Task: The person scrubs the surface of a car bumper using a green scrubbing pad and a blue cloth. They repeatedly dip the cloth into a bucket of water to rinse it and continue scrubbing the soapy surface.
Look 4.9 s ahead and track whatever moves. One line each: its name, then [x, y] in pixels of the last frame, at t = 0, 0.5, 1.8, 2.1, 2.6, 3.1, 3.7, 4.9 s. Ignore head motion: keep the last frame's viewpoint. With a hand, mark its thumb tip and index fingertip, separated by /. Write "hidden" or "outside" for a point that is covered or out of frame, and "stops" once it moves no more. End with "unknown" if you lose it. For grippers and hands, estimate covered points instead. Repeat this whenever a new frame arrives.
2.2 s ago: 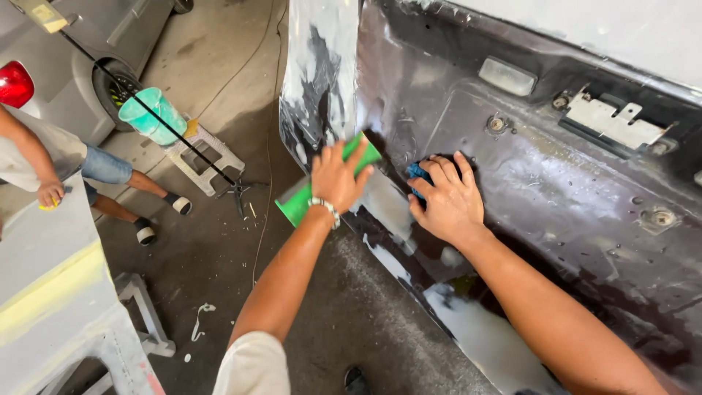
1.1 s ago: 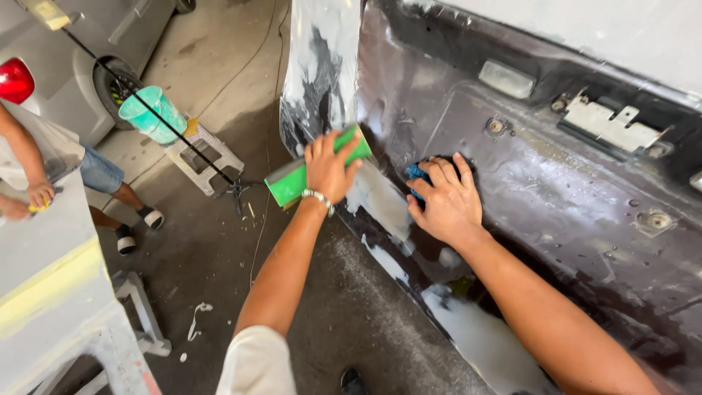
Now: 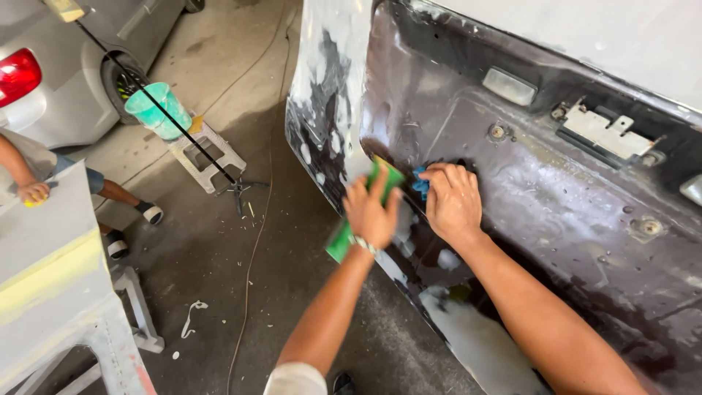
green sanding block: [365, 210] [390, 231] [356, 182] [378, 213] [370, 193] [356, 170] [365, 184] [377, 225]
left hand: [395, 193]/[381, 167] [410, 205]/[392, 180] [381, 168]/[363, 145] [395, 187]/[375, 163] [391, 175]/[371, 155] [378, 151]/[358, 132] [383, 161]/[362, 144] [391, 201]/[370, 186]

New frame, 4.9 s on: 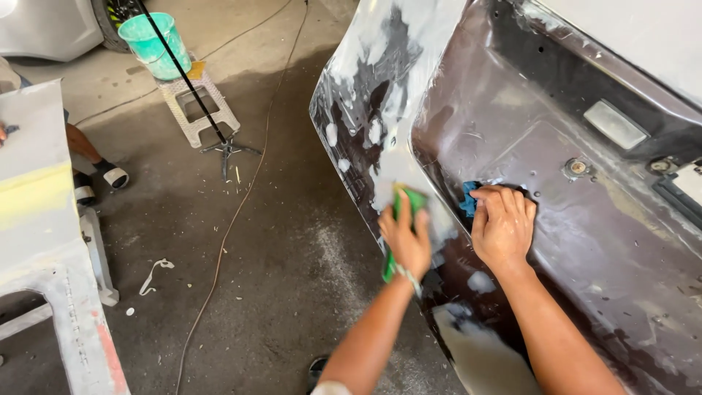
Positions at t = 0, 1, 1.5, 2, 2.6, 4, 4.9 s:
green sanding block: [403, 234] [398, 243] [406, 248] [395, 234] [413, 275] [435, 238] [429, 237]
blue cloth: [469, 199] [465, 195] [463, 194] [467, 198] hidden [444, 164] [442, 165]
left hand: [423, 213]/[402, 192] [421, 221]/[398, 200] [426, 227]/[403, 207] [413, 209]/[389, 193] [439, 255]/[413, 234] [390, 182]/[378, 163] [392, 205]/[369, 185]
right hand: [481, 203]/[475, 195] [471, 201]/[469, 192] [459, 198]/[462, 193] [453, 206]/[464, 198] [427, 170]/[432, 166] [422, 213]/[431, 167] [419, 212]/[430, 170]

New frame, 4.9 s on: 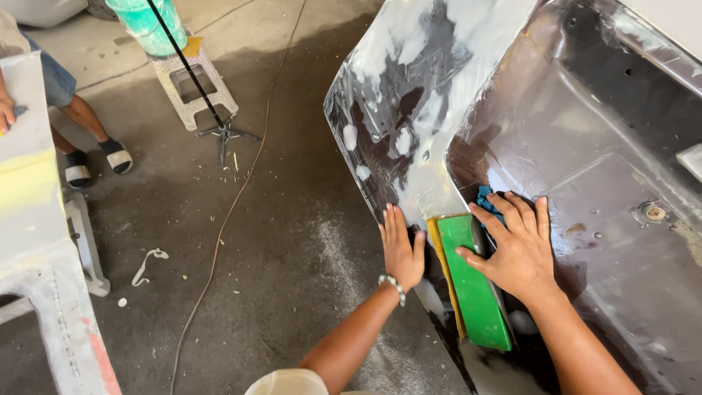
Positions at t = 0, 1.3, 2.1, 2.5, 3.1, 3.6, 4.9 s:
green sanding block: [471, 281] [431, 248] [389, 229] [399, 252] [391, 223] [384, 231] [383, 217]
blue cloth: [488, 202] [478, 201] [469, 198] [454, 192] [454, 187] [454, 196] [453, 188]
left hand: [421, 232]/[395, 208] [467, 254]/[433, 223] [409, 215]/[387, 198] [416, 231]/[395, 211] [407, 210]/[386, 194] [401, 206]/[381, 191] [396, 195]/[381, 183]
right hand: [459, 252]/[474, 206] [465, 228]/[466, 206] [453, 220]/[460, 198] [438, 194]/[447, 184] stops

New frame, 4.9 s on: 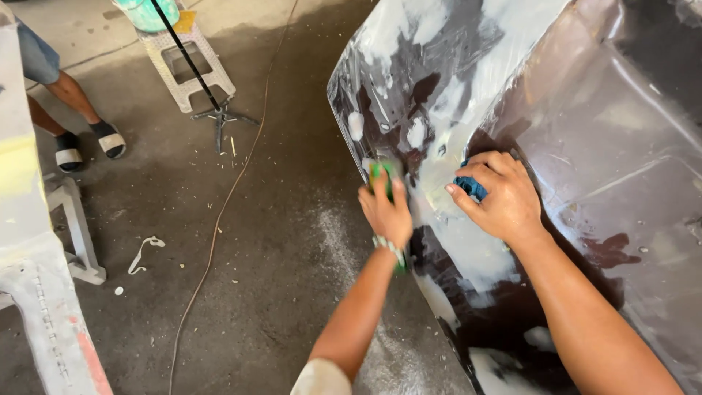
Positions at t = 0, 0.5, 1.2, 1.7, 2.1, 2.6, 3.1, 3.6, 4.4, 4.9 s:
green sanding block: [387, 215] [379, 208] [389, 243] [377, 217] [377, 223] [388, 211] [404, 236] [414, 251] [388, 206] [405, 246]
left hand: [401, 191]/[385, 177] [388, 180]/[371, 169] [405, 227]/[387, 209] [395, 198]/[375, 183] [391, 199]/[369, 186] [404, 187]/[380, 176] [413, 197]/[388, 182] [425, 209]/[399, 192] [399, 175]/[375, 165] [413, 205]/[388, 192]

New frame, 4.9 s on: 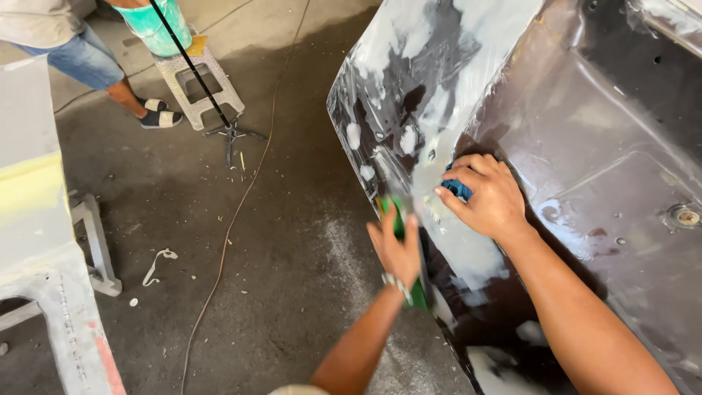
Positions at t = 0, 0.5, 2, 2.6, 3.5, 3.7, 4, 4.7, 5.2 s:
green sanding block: [404, 251] [401, 251] [397, 233] [415, 273] [413, 271] [386, 214] [407, 263] [395, 232] [416, 240]
left hand: [411, 211]/[387, 199] [416, 217]/[393, 199] [415, 210]/[394, 195] [427, 239]/[405, 220] [422, 233]/[398, 216] [396, 183]/[375, 174] [416, 223]/[392, 207] [407, 197]/[385, 183] [428, 201]/[407, 181]

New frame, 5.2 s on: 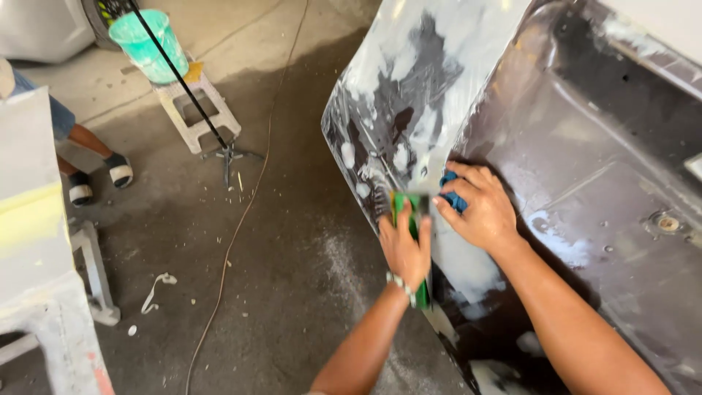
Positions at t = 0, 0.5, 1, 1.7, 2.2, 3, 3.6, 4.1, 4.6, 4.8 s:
green sanding block: [411, 249] [409, 232] [409, 210] [417, 229] [432, 260] [428, 247] [439, 302] [415, 256] [392, 216] [380, 198]
blue cloth: [453, 194] [458, 191] [462, 179] [461, 175] [468, 172] [460, 182] [449, 189] [450, 193] [436, 189] [426, 184]
left hand: [421, 210]/[400, 191] [427, 201]/[405, 181] [429, 178]/[407, 160] [438, 193]/[414, 170] [454, 226]/[432, 200] [443, 214]/[420, 194] [457, 269]/[430, 242] [428, 219]/[404, 199] [403, 184]/[383, 170] [392, 168]/[372, 154]
right hand: [436, 201]/[445, 191] [442, 187]/[457, 186] [461, 171]/[473, 169] [464, 166]/[472, 157] [471, 165]/[474, 154] [474, 168]/[469, 164] [466, 169]/[462, 170] [462, 172]/[461, 176] [441, 175]/[445, 173] [419, 178]/[423, 171]

